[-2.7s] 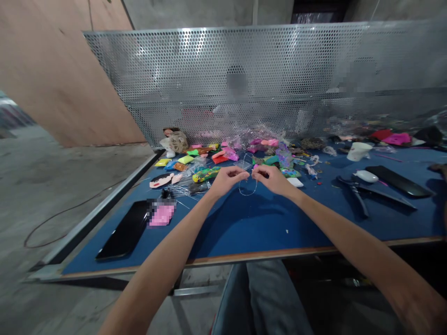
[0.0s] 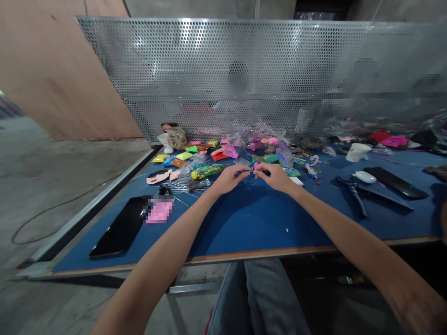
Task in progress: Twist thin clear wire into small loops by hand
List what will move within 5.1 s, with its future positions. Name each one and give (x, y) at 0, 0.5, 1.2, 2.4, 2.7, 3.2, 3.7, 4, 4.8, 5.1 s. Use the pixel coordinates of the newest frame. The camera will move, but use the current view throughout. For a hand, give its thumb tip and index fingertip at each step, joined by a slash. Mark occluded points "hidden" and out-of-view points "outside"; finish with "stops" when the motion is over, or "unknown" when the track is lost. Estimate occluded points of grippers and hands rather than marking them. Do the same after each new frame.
left hand: (250, 173)/(253, 171) (250, 173)/(252, 171) (250, 168)/(252, 172) (253, 170)/(256, 177) (252, 174)/(250, 170) (251, 174)/(247, 164) (248, 166)/(244, 177) (247, 164)/(247, 169) (251, 174)/(248, 174) (250, 171)/(244, 173)
right hand: (255, 173)/(254, 175) (255, 169)/(255, 172) (253, 172)/(253, 176) (258, 167)/(258, 169) (257, 166)/(257, 172) (254, 171)/(253, 176) (253, 172)/(250, 178) (253, 169)/(251, 175) (256, 180)/(255, 186) (256, 175)/(256, 181)

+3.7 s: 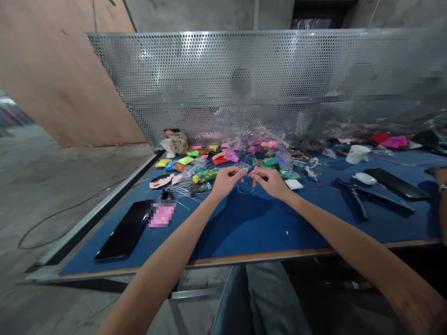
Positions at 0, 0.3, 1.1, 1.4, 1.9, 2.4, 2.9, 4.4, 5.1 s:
left hand: (248, 169)/(244, 180) (246, 167)/(246, 172) (251, 177)/(247, 177) (250, 174)/(243, 176) (248, 172)/(241, 178) (247, 175)/(249, 171) (247, 175)/(249, 168) (249, 181)/(251, 175) (250, 177)/(249, 171)
right hand: (253, 175)/(250, 181) (252, 172)/(250, 177) (255, 183)/(254, 189) (255, 178)/(256, 183) (253, 175)/(253, 179) (258, 172)/(259, 177) (256, 174)/(257, 178) (253, 178)/(254, 182) (252, 177)/(253, 181)

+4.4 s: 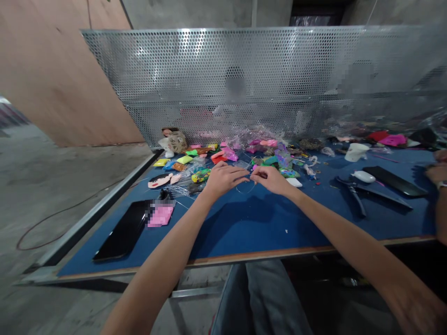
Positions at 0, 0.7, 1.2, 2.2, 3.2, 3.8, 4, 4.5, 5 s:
left hand: (248, 180)/(250, 174) (249, 177)/(248, 170) (249, 171)/(246, 175) (249, 175)/(247, 176) (246, 167)/(249, 171) (253, 169)/(248, 182) (254, 170)/(249, 181) (247, 170)/(249, 170) (243, 175)/(240, 180)
right hand: (251, 177)/(253, 181) (251, 176)/(252, 180) (251, 175)/(250, 175) (251, 176)/(253, 179) (252, 178)/(252, 179) (253, 170)/(258, 180) (252, 167)/(261, 179) (256, 166)/(255, 175) (256, 175)/(258, 179)

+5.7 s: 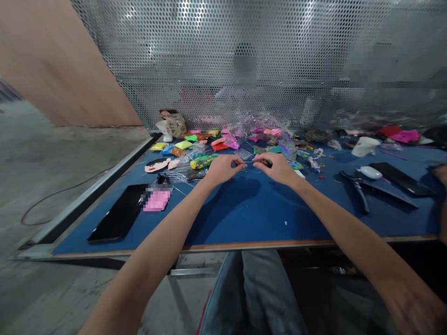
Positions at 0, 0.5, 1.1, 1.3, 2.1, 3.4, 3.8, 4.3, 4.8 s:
left hand: (246, 166)/(244, 166) (245, 156)/(240, 152) (250, 165)/(250, 169) (248, 166)/(248, 170) (251, 161)/(247, 172) (251, 158)/(251, 173) (248, 157)/(249, 168) (250, 161)/(247, 165) (249, 164)/(243, 172)
right hand: (255, 165)/(253, 163) (258, 158)/(259, 160) (253, 167)/(252, 168) (254, 168)/(253, 170) (257, 161)/(257, 143) (255, 162)/(255, 162) (255, 160)/(253, 159) (254, 163)/(252, 162) (251, 169)/(249, 168)

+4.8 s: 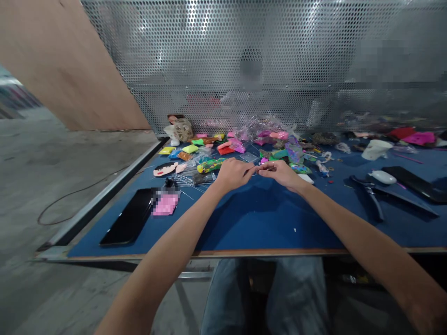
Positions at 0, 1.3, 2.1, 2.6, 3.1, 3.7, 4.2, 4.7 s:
thin looped clear wire: (256, 167) (257, 171) (258, 172) (258, 186) (256, 196) stops
left hand: (257, 169)/(251, 177) (258, 168)/(257, 181) (257, 164)/(260, 178) (255, 172)/(245, 184) (210, 226)/(216, 200) (205, 232)/(210, 218) (212, 221)/(213, 214) (234, 167)/(233, 167)
right hand: (258, 173)/(256, 172) (260, 172)/(260, 171) (263, 168)/(263, 169) (261, 185)/(263, 185) (260, 178)/(258, 181) (240, 170)/(239, 172) (265, 166)/(264, 168) (251, 170)/(249, 171)

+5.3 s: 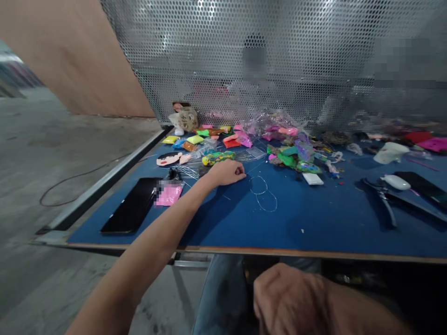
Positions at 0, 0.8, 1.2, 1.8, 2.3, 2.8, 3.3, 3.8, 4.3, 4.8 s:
thin looped clear wire: (263, 194) (263, 194) (263, 194) (263, 194) (266, 194) (268, 194) (267, 194) (263, 179) stops
left hand: (246, 176)/(243, 175) (240, 176)/(239, 176) (238, 174)/(235, 171) (252, 164)/(250, 162) (264, 202)/(268, 177) (266, 200)/(267, 172) (264, 197)/(265, 177) (261, 178)/(256, 175) stops

